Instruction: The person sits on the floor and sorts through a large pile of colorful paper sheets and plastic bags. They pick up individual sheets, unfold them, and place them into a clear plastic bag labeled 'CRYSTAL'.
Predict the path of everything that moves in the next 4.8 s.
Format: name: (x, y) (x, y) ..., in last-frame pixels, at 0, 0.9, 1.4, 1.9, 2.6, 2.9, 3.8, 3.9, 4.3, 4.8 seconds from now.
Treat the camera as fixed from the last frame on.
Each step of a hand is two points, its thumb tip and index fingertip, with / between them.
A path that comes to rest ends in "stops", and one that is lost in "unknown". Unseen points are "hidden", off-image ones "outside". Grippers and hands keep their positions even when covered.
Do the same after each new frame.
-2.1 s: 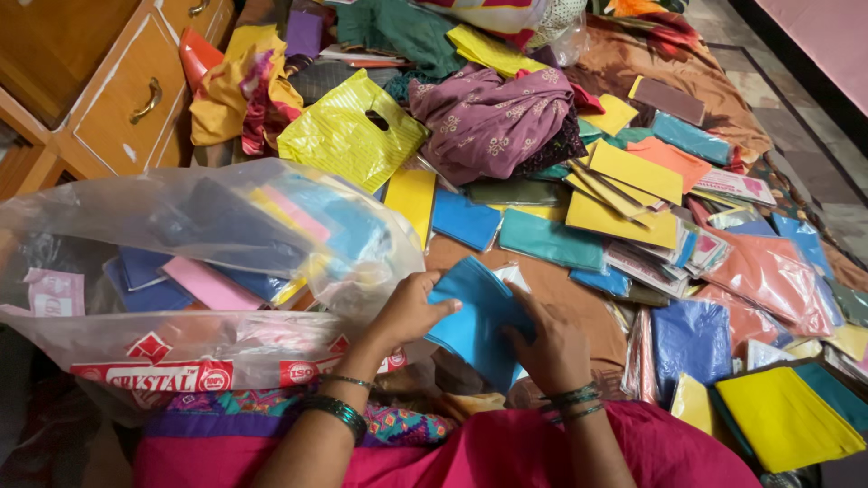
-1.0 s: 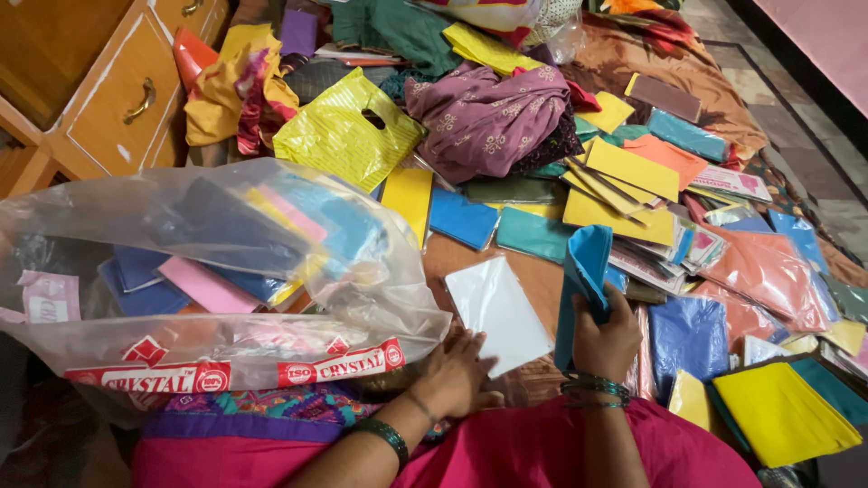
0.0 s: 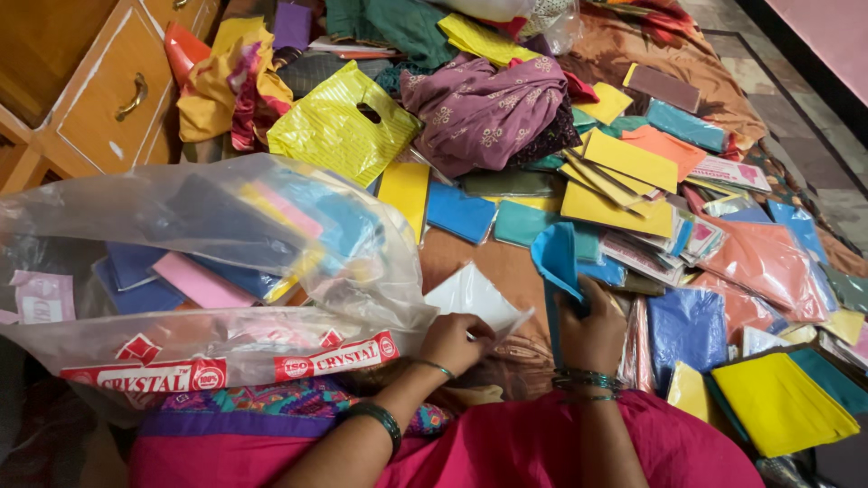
folded blue cloth: (559, 278) (520, 340) (513, 314) (507, 302) (506, 290) (490, 295) (487, 280) (485, 276) (485, 272) (470, 284)
clear sleeve with white insert: (475, 301) (462, 297) (465, 289) (465, 279) (469, 263) (458, 260) (439, 247) (440, 241) (447, 239) (433, 248)
left hand: (489, 340)/(491, 333) (486, 306)/(479, 310) (512, 328)/(507, 327) (527, 343)/(521, 339) (461, 274)/(471, 281) (434, 275)/(450, 297) (417, 262)/(439, 269) (430, 263)/(450, 268) (487, 309)/(441, 236) (441, 276)/(453, 230)
right hand: (561, 294)/(576, 275) (536, 348)/(537, 342) (539, 331)/(539, 278) (530, 327)/(526, 294) (514, 317)/(560, 259) (493, 327)/(552, 257) (533, 317)/(528, 310) (531, 317)/(527, 308) (522, 313)/(519, 307) (499, 319)/(497, 312)

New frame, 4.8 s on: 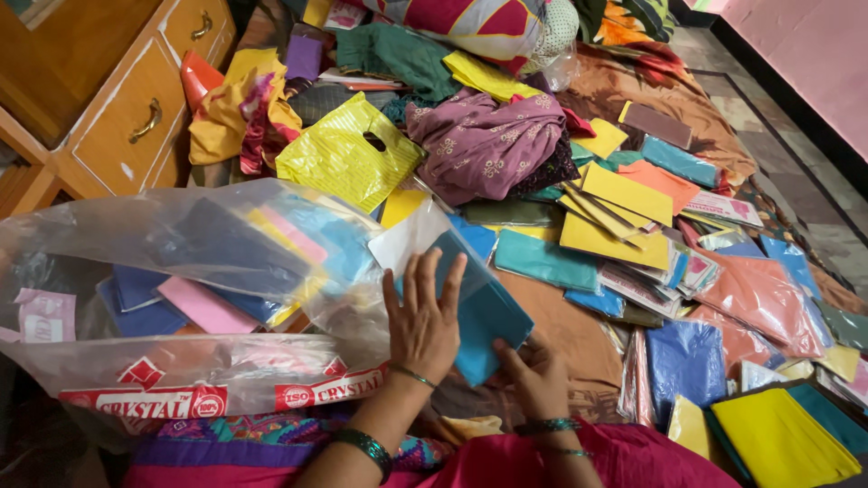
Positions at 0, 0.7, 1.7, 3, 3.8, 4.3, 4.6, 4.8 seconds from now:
folded blue cloth: (472, 306) (458, 306) (443, 301) (369, 306) (305, 282) (285, 268) stops
clear sleeve with white insert: (437, 271) (431, 277) (443, 299) (368, 303) (304, 279) (285, 265) stops
left hand: (444, 299)/(458, 254) (454, 288)/(447, 287) (518, 345)/(518, 339) (340, 301)/(348, 272) (298, 275)/(239, 253) (457, 407)/(467, 383) (446, 424)/(440, 382) (445, 427)/(441, 386)
right hand: (500, 342)/(498, 334) (492, 342)/(494, 344) (505, 351)/(498, 348) (662, 406)/(674, 382) (578, 356)/(583, 330) (462, 355)/(461, 323) (549, 303)/(571, 254) (575, 297)/(605, 241)

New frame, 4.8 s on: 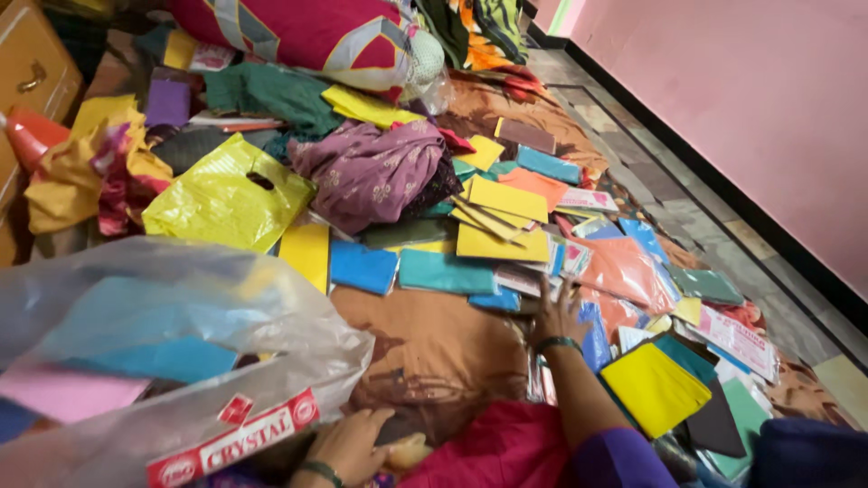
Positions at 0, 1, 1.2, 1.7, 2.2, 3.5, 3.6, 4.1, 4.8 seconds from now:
folded orange cloth: hidden (608, 290) (608, 290) (592, 312) (500, 283) (315, 321) (316, 322) (302, 326) (357, 342)
clear sleeve with white insert: hidden (608, 290) (608, 290) (593, 313) (504, 284) (341, 330) (341, 331) (338, 337) (385, 342)
stack of cloth packets with yellow top: (505, 248) (524, 276) (500, 287) (485, 310) stops
left hand: (388, 450)/(388, 411) (410, 436)/(424, 418) (415, 436)/(430, 416) (415, 449)/(421, 418) (415, 407)/(415, 381) (351, 329)/(356, 335) (352, 330)/(356, 351) (349, 334)/(349, 363) (387, 353)/(389, 345)
right hand: (516, 327)/(541, 276) (500, 318)/(521, 312) (448, 356)/(461, 352) (602, 340)/(660, 331) (553, 313)/(544, 313) (424, 381)/(430, 371) (415, 385)/(421, 372) (415, 381)/(412, 376) (463, 378)/(466, 374)

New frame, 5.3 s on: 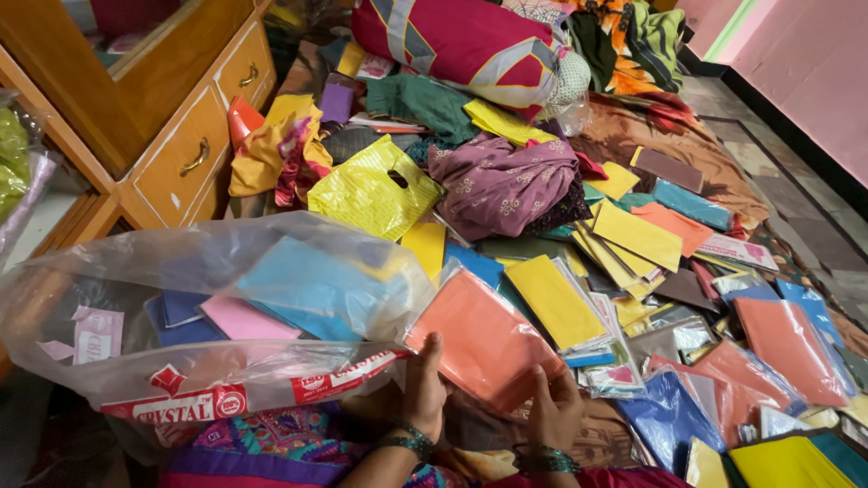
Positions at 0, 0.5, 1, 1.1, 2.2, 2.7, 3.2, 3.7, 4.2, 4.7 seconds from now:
folded orange cloth: (483, 339) (489, 343) (490, 342) (490, 342) (653, 341) (528, 343) (511, 367) (492, 341) (493, 341) (477, 352)
clear sleeve with white insert: (477, 335) (484, 337) (485, 337) (485, 337) (485, 341) (525, 415) stops
left hand: (433, 335)/(442, 330) (436, 337)/(448, 335) (437, 335)/(448, 335) (437, 335)/(448, 335) (437, 331)/(432, 327) (491, 371)/(488, 347) (513, 386)/(494, 343) (394, 308)/(389, 295) (386, 306)/(380, 294) (462, 348)/(475, 328)
right hand: (539, 369)/(539, 360) (544, 368)/(547, 361) (547, 367)/(551, 361) (546, 367)/(549, 359) (715, 378)/(715, 384) (594, 358)/(586, 351) (535, 355)/(516, 350) (607, 358)/(593, 362) (614, 358)/(604, 356) (549, 350)/(516, 345)

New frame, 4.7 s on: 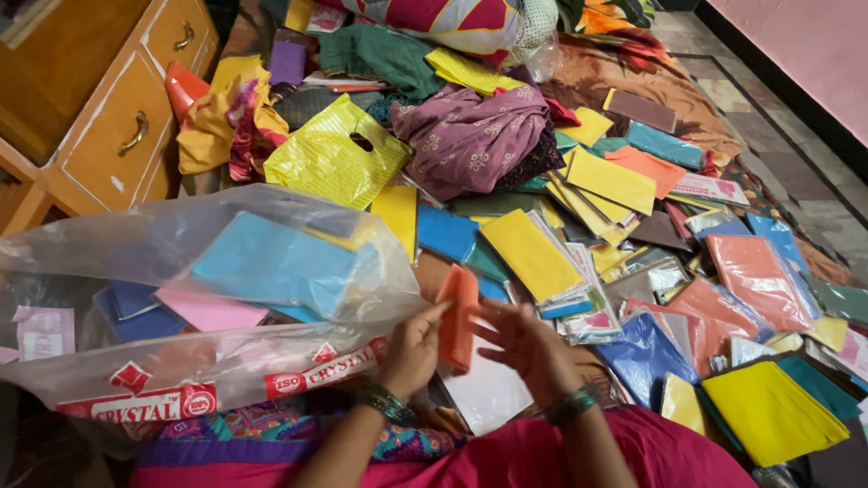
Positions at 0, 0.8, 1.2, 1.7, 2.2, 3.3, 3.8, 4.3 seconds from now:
folded orange cloth: (457, 319) (454, 313) (452, 310) (513, 311) (512, 320) (544, 301) (542, 303) (533, 310)
clear sleeve with white insert: (486, 390) (486, 390) (486, 390) (486, 390) (486, 390) (490, 356) (466, 321) (469, 324)
left hand: (441, 316)/(454, 294) (429, 303)/(444, 303) (436, 298)/(460, 303) (464, 319)/(434, 278) (480, 346)/(484, 320) (524, 457)/(522, 423) (472, 364)/(473, 359) (477, 357)/(473, 359)
right hand: (530, 310)/(497, 308) (450, 361)/(460, 311) (456, 351)/(459, 315) (541, 318)/(545, 304) (547, 315)/(548, 302) (536, 315)/(548, 304) (540, 315)/(557, 318) (534, 328)/(548, 323)

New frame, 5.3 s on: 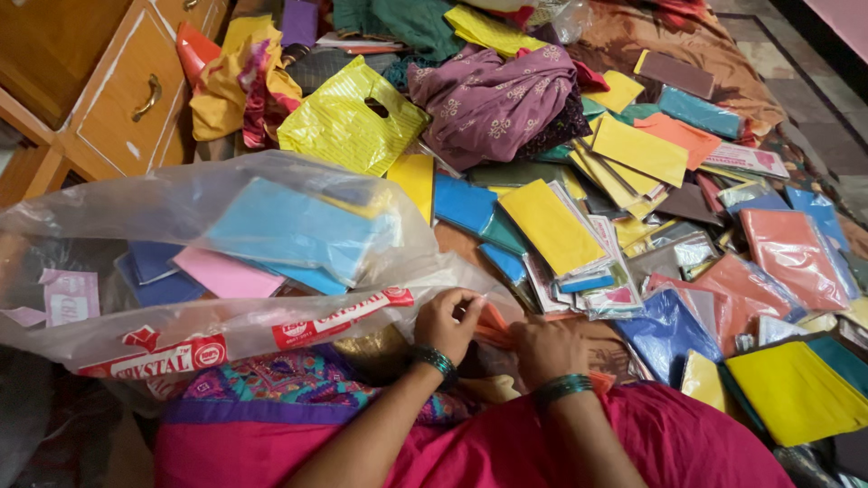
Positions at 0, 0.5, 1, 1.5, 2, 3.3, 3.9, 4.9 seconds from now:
folded orange cloth: (505, 328) (497, 289) (515, 293) (488, 302) (497, 287) (491, 293) (253, 278) (261, 274)
clear sleeve with white insert: (475, 291) (480, 268) (474, 257) (444, 253) (449, 249) (488, 291) (252, 278) (261, 274)
left hand: (482, 299)/(475, 301) (517, 331)/(513, 325) (491, 303)/(486, 276) (429, 264)/(443, 257) (425, 259)/(426, 247) (498, 325)/(499, 318) (292, 239)/(311, 231) (504, 366)/(504, 342)
right hand: (525, 338)/(518, 338) (521, 311)/(519, 290) (522, 309)/(539, 294) (535, 305)/(553, 261) (553, 309)/(556, 295) (535, 307)/(545, 305) (550, 294)/(543, 292) (521, 322)/(546, 282)

